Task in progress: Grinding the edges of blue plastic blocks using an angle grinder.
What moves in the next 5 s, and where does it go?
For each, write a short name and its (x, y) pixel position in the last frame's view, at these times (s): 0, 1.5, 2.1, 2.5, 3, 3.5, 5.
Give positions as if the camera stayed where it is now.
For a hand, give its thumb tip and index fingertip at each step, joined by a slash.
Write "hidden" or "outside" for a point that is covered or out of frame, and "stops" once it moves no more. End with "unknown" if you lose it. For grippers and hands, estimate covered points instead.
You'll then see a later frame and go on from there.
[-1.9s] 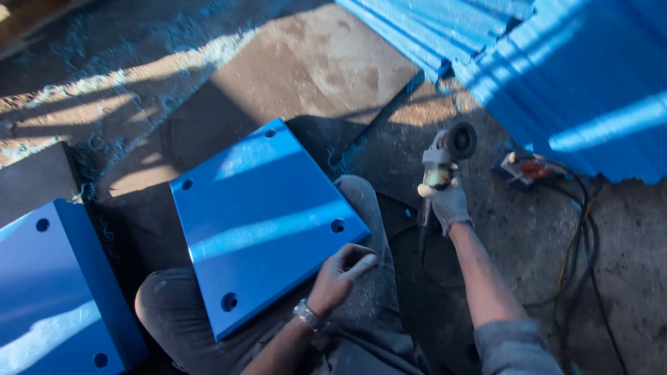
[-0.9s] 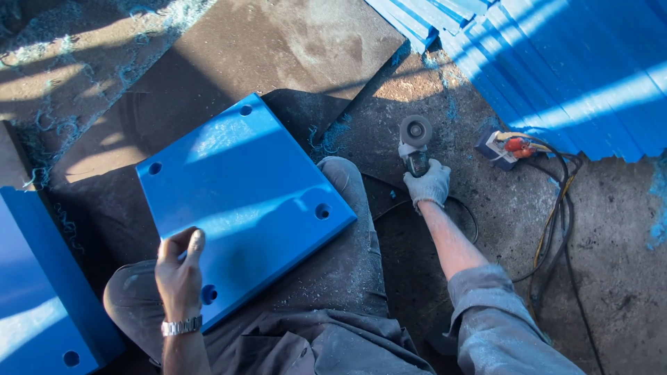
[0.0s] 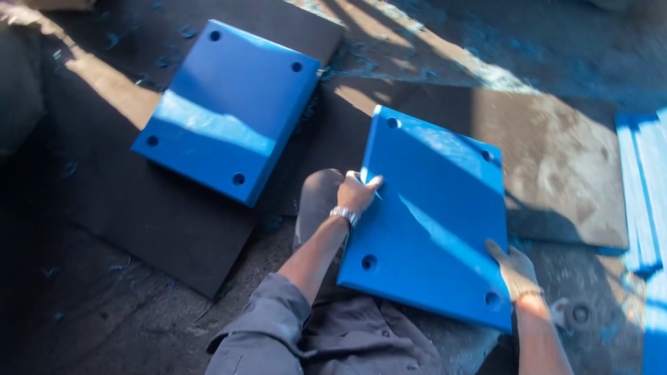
blue plastic block with four holes: (432, 217) (220, 132) (228, 111) (218, 113) (236, 124) stops
left hand: (379, 178)/(360, 178) (186, 184)/(179, 182) (218, 178)/(193, 186) (220, 179)/(192, 193) (246, 188)/(219, 186) (457, 260)/(456, 250) outside
right hand: (482, 261)/(485, 241) (283, 158)/(284, 156) (279, 155)/(287, 155) (265, 162)/(274, 153) (321, 193)/(319, 175) (638, 340)/(666, 351) outside

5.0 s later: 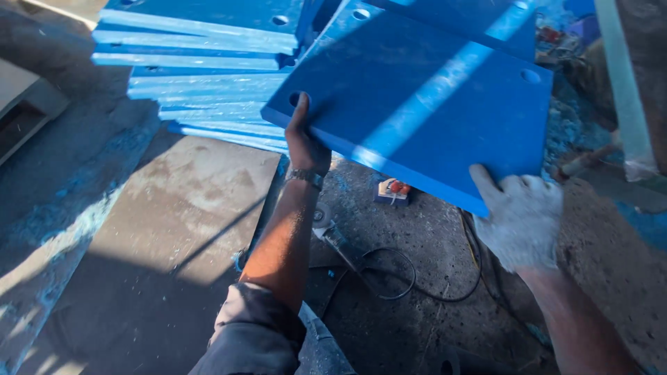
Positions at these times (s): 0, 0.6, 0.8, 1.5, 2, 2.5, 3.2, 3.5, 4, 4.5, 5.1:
angle grinder: (325, 231) hidden hidden hidden hidden (322, 232) (220, 232) (86, 275) (56, 273) (47, 276) (146, 287)
blue plastic block with four holes: (422, 102) (254, 209) (161, 290) (90, 362) (37, 364) (42, 350) (31, 365) (54, 353) (25, 374) (39, 363) (46, 359)
left hand: (301, 102)/(317, 95) (177, 289)/(179, 283) (111, 368)/(111, 363) outside (102, 315)/(64, 320) (97, 320)/(60, 329) (92, 321)/(57, 319) (97, 325)/(68, 319) (94, 350)/(54, 333) (93, 351)/(47, 338) outside
right hand: (475, 205)/(473, 166) (363, 253)/(350, 232) (271, 271)/(247, 259) (163, 290)/(136, 283) (236, 251)/(239, 228) (324, 257)/(342, 238) (229, 250)/(219, 239) (88, 297)/(89, 279) (37, 287)/(46, 283) (26, 304)/(45, 285) (131, 314)/(138, 283)

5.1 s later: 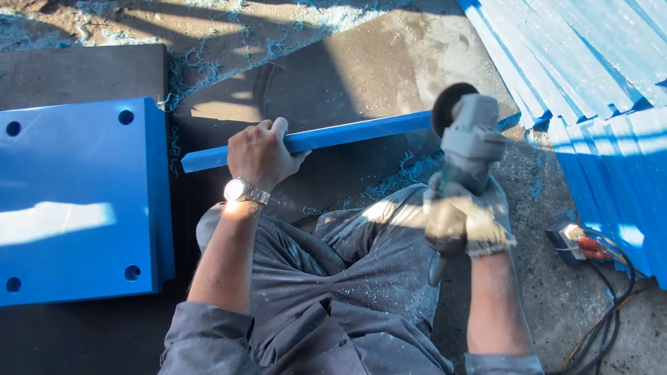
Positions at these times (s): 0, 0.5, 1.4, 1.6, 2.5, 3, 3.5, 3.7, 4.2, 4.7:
angle grinder: (462, 167) (489, 176) (472, 179) (468, 181) (487, 184) (414, 188) (447, 184) (431, 192) (289, 219) (312, 221)
blue plastic block with four holes: (328, 136) (330, 142) (328, 140) (326, 140) (335, 126) (329, 132) (336, 153) (335, 152) (343, 147) (343, 149)
left hand: (306, 154)/(281, 137) (306, 160)/(281, 136) (302, 162)/(278, 134) (302, 163)/(278, 137) (252, 154)/(224, 135) (239, 163)/(208, 146) (258, 192)/(227, 176) (253, 189)/(220, 172) (250, 184)/(225, 171) (255, 181)/(226, 168)
right hand: (437, 177)/(440, 150) (470, 194)/(479, 174) (452, 202)/(458, 182) (444, 205)/(454, 184) (468, 200)/(473, 177) (396, 208)/(406, 185) (428, 212)/(430, 196) (414, 218)/(418, 197) (290, 259)/(298, 220) (300, 252)/(311, 222)

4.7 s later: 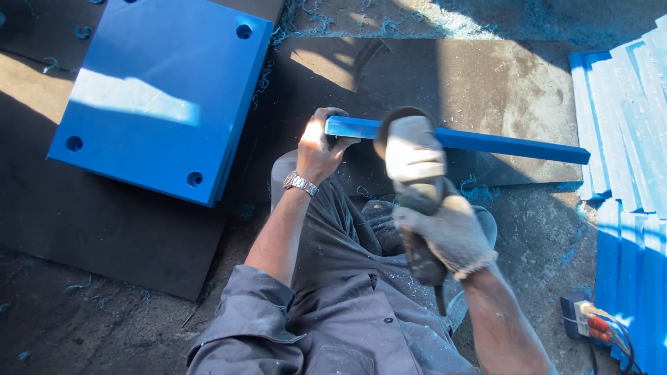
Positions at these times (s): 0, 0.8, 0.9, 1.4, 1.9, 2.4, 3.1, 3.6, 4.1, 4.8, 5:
angle grinder: (417, 190) (384, 187) (413, 195) (347, 206) (472, 228) (417, 224) (579, 241) (595, 237) (591, 283) (638, 295) (630, 287)
blue plastic block with four holes: (456, 141) (456, 142) (455, 139) (457, 143) (448, 142) (441, 146) (431, 148) (432, 136) (436, 117) (544, 76) (518, 106)
left hand: (355, 137)/(339, 113) (351, 138)/(338, 112) (353, 137)/(338, 112) (351, 150)/(338, 123) (347, 145)/(337, 118) (344, 147)/(336, 121) (340, 143)/(337, 122) (354, 130)/(336, 106) (544, 135)/(559, 119) (484, 37)/outside (435, 110)/(439, 76)
right hand: (399, 213)/(409, 192) (368, 217)/(389, 186) (387, 222)/(405, 195) (335, 220)/(344, 199) (466, 234)/(452, 220) (414, 240)/(413, 212) (572, 245)/(556, 235) (567, 243)/(548, 232) (591, 292)/(577, 268) (636, 312)/(619, 270) (629, 309)/(600, 267)

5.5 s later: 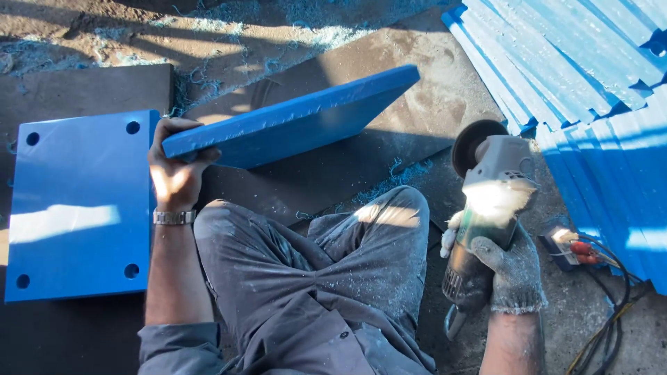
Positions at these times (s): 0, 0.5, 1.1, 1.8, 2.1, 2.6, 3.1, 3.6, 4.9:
angle grinder: (488, 210) (473, 180) (444, 178) (385, 196) (424, 187) (349, 201) (331, 210) (334, 212) (300, 223)
blue plastic block with four holes: (294, 120) (299, 147) (309, 150) (311, 149) (312, 149) (310, 148) (314, 150) (316, 148) (309, 148)
left hand: (225, 154)/(198, 130) (232, 185)/(207, 160) (245, 180)/(217, 165) (250, 180)/(221, 163) (252, 183)/(223, 166) (252, 184)/(222, 165) (253, 185)/(228, 168) stops
right hand: (472, 244)/(464, 209) (460, 207)/(456, 180) (427, 210)/(430, 183) (371, 231)/(380, 197) (399, 215)/(404, 192) (337, 238)/(351, 202) (321, 250)/(337, 211) (325, 252)/(339, 213) (282, 265)/(299, 225)

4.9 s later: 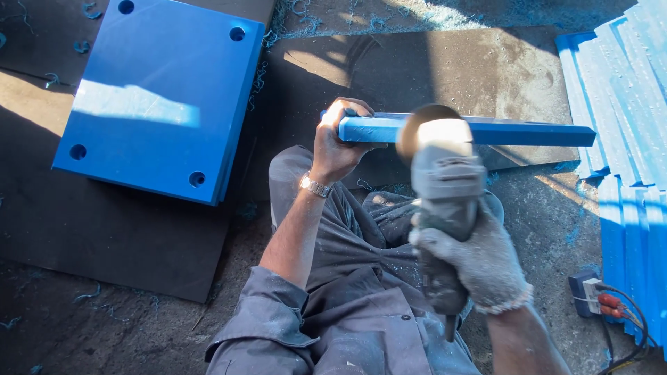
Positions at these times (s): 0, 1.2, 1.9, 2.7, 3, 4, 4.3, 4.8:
angle grinder: (444, 203) (387, 242) (506, 244) (651, 266) (603, 275) (593, 246) (553, 217) (559, 196)
blue plastic block with four holes: (466, 131) (467, 138) (459, 144) (454, 144) (456, 126) (410, 99) (406, 113) (397, 127)
left hand: (385, 142)/(370, 118) (370, 147)/(367, 127) (376, 156)/(360, 129) (389, 141)/(364, 118) (478, 137)/(510, 104) (318, 108)/(313, 78) (311, 128)/(308, 101) (373, 137)/(371, 116)
right hand: (417, 238)/(431, 204) (375, 262)/(378, 229) (499, 254)/(488, 225) (660, 284)/(620, 246) (619, 296)/(587, 256) (586, 275)/(557, 238) (552, 239)/(528, 207) (546, 209)/(528, 200)

